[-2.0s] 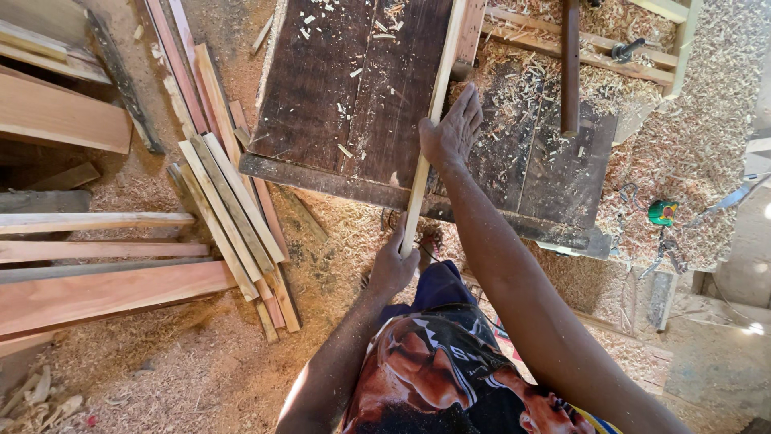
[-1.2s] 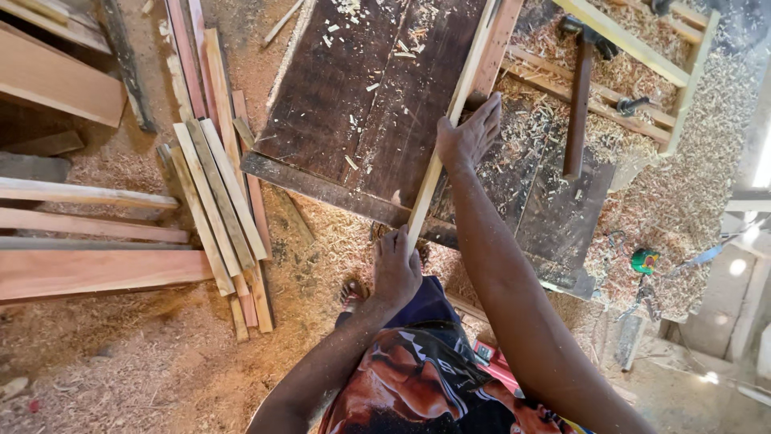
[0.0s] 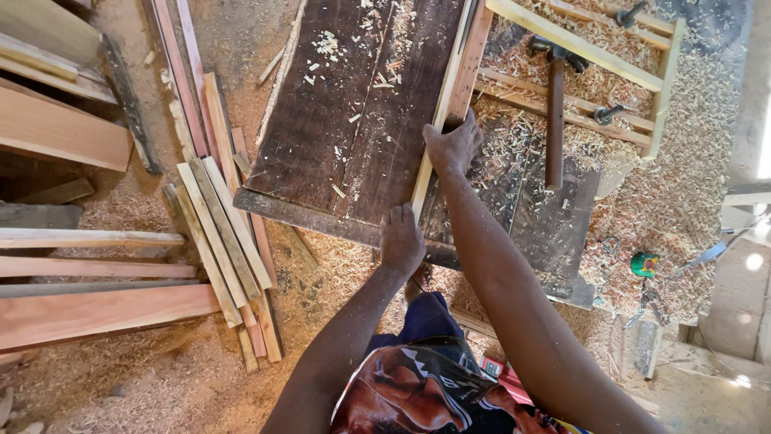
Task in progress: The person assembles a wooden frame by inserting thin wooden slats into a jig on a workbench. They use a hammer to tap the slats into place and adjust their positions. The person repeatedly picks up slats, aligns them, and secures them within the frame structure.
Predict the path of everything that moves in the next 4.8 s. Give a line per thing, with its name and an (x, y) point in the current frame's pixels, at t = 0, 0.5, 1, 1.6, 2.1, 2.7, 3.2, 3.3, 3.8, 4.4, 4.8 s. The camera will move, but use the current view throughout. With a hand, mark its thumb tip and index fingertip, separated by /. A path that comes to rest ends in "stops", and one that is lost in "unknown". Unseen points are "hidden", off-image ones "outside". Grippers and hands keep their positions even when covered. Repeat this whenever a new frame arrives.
thin pale wooden slat: (449, 87) (453, 73) (456, 58) (462, 33) (461, 26) (470, 15) (419, 172) (407, 206) (83, 268) (385, 206) (419, 200)
thin pale wooden slat: hidden hidden hidden hidden hidden hidden (424, 164) (412, 201) (88, 256) (389, 203) (422, 200)
left hand: (416, 228)/(406, 203) (420, 207)/(414, 183) (426, 189)/(413, 171) (431, 161)/(420, 143) (437, 148)/(422, 131) (439, 150)/(430, 125) (381, 310)/(371, 285) (367, 346)/(362, 327) outside/(213, 371) (370, 358)/(360, 324) (389, 335)/(382, 308)
right hand: (427, 131)/(475, 107) (426, 132)/(477, 107) (416, 135)/(470, 110) (419, 140)/(460, 112) (421, 129)/(454, 113) (427, 116)/(467, 84) (429, 220)/(426, 180) (419, 242)/(415, 200) (293, 307)/(286, 262) (372, 222)/(381, 232) (405, 217)/(437, 183)

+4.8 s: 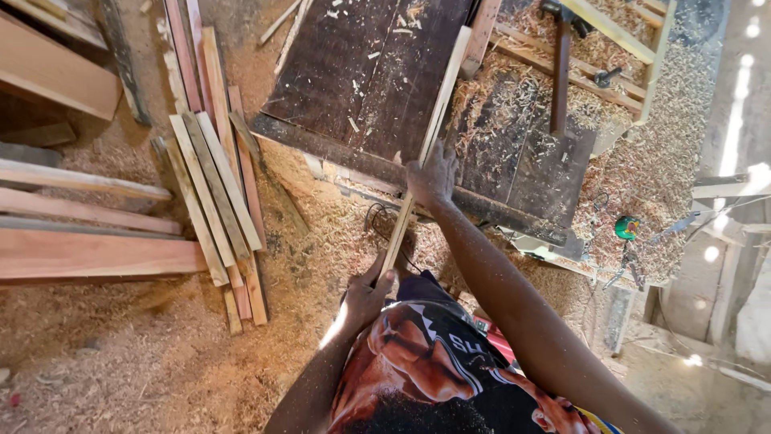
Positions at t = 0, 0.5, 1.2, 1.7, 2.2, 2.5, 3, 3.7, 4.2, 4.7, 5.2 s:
thin pale wooden slat: (428, 147) (431, 140) (435, 127) (436, 114) (443, 96) (446, 80) (450, 62) (404, 163) (386, 171) (367, 171) (367, 170)
thin pale wooden slat: (431, 147) (434, 140) (438, 127) (439, 115) (445, 94) (448, 79) (453, 60) (412, 164) (395, 190) (422, 181) (459, 177)
left hand: (391, 275)/(384, 252) (396, 267)/(387, 248) (402, 246)/(391, 229) (411, 223)/(397, 205) (411, 219)/(402, 188) (411, 209)/(402, 179) (417, 181)/(412, 153) (371, 298)/(362, 285) (361, 287)/(361, 281) (347, 272)/(353, 274) (352, 288)/(355, 273)
right hand: (413, 164)/(445, 133) (418, 160)/(446, 133) (420, 145)/(463, 117) (426, 124)/(477, 99) (431, 104)/(486, 79) (433, 89)/(490, 67) (435, 70)/(496, 63) (381, 235)/(378, 243) (372, 243)/(376, 239) (409, 229)/(420, 217) (441, 219)/(459, 204)

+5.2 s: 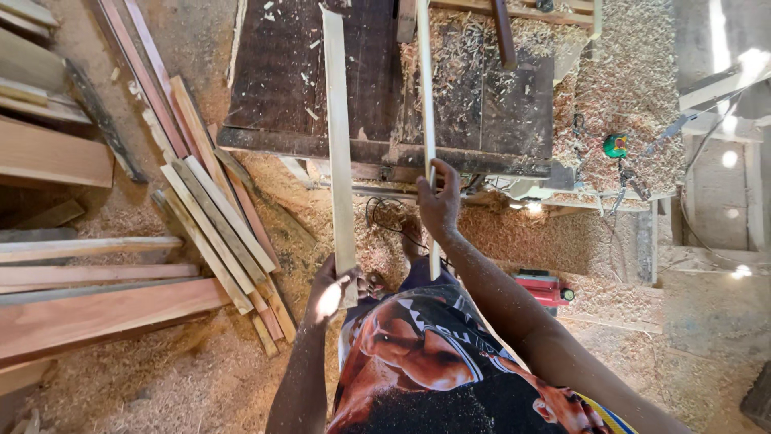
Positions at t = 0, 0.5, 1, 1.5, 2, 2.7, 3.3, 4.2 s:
thin pale wooden slat: (339, 151) (365, 148) (365, 154) (385, 123) (393, 110) (393, 113) (392, 87) (393, 51)
thin pale wooden slat: (429, 133) (466, 102) (467, 95) stops
left hand: (354, 267)/(355, 253) (357, 266)/(369, 240) (360, 255)/(364, 232) (375, 261)/(363, 232) (386, 252)/(376, 218) (382, 248)/(375, 210) (386, 229)/(375, 192) (388, 189)/(378, 159)
right hand: (422, 178)/(435, 159) (441, 151)/(461, 124) (411, 139)/(424, 106) (374, 115)/(400, 75) (392, 107)/(412, 72) (393, 102)/(421, 65) (389, 80)/(428, 42) (387, 52)/(422, 24)

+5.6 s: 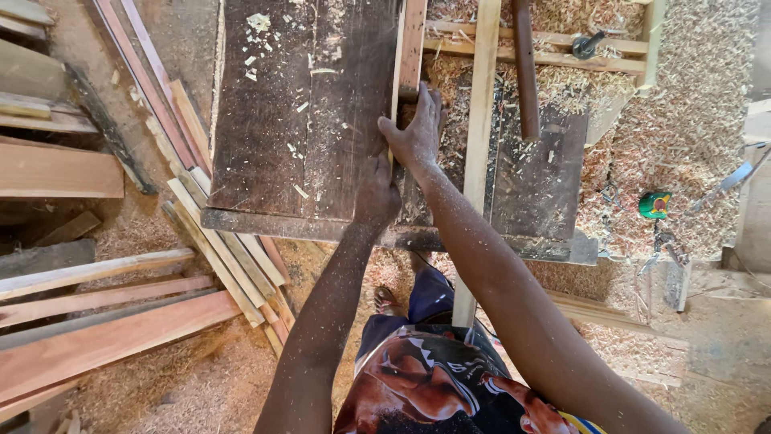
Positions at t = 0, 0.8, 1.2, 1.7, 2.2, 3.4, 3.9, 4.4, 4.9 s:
thin pale wooden slat: (398, 60) (401, 22) (402, 37) (375, 231) (283, 211) (397, 167) (397, 159) (398, 143) (400, 118)
left hand: (387, 181)/(383, 149) (409, 105)/(401, 75) (402, 119)/(391, 85) (342, 367)/(343, 338) (373, 354)/(324, 315) (385, 316)/(376, 284) (388, 304)/(378, 270) (391, 287)/(381, 253) (388, 266)/(384, 232)
right hand: (381, 120)/(428, 80) (400, 109)/(421, 79) (417, 130)/(429, 96) (385, 245)/(355, 221) (287, 242)/(284, 205) (391, 199)/(404, 167) (390, 185)/(405, 154) (394, 166)/(411, 138) (394, 143)/(418, 116)

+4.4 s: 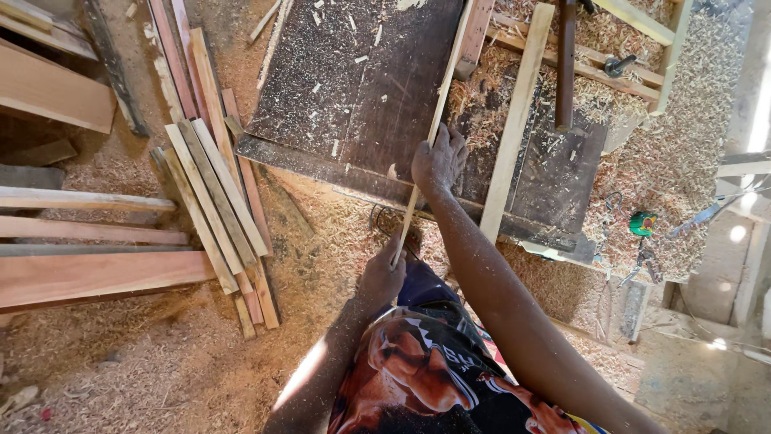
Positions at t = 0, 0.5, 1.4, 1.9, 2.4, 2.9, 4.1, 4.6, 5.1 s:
thin pale wooden slat: (436, 121) (443, 98) (452, 58) (454, 58) (404, 191) (359, 160) (349, 117) (457, 313) outside
thin pale wooden slat: (516, 127) (516, 127) (516, 127) (516, 127) (500, 167) (398, 164) (358, 122) (459, 317) outside
left hand: (400, 258)/(398, 223) (403, 235)/(408, 201) (417, 180)/(420, 144) (443, 140)/(431, 105) (359, 329)/(357, 314) (370, 275)/(356, 266) (335, 294)/(322, 279) (351, 357)/(351, 336) (332, 377)/(329, 349)
right hand: (426, 143)/(445, 120) (429, 122)/(455, 103) (430, 99)/(474, 78) (474, 167)/(509, 145) (464, 245)/(470, 239) (401, 237)/(391, 233) (315, 286)/(327, 265) (360, 346)/(368, 325) (441, 433)/outside

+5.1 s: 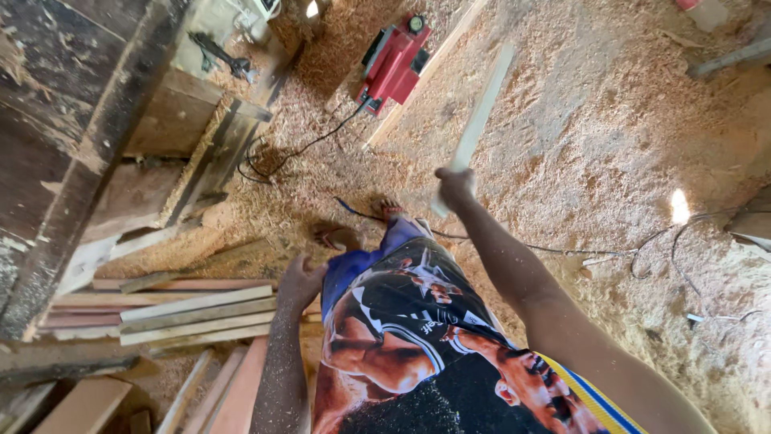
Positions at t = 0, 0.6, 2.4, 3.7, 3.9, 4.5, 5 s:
thin pale wooden slat: (475, 127) (465, 82) hidden hidden hidden hidden hidden
thin pale wooden slat: (478, 127) (463, 81) hidden hidden hidden hidden hidden
thicker tan wooden slat: (211, 340) (211, 340) (159, 364) (95, 172) (70, 141) (63, 121) (64, 120)
left hand: (327, 262)/(309, 255) (352, 289)/(344, 297) (198, 357)/(208, 349) (269, 263)/(233, 268) (254, 231)/(209, 227) (253, 215)/(188, 213) (239, 211)/(177, 205)
right hand: (432, 167)/(449, 171) (422, 129)/(453, 135) unknown

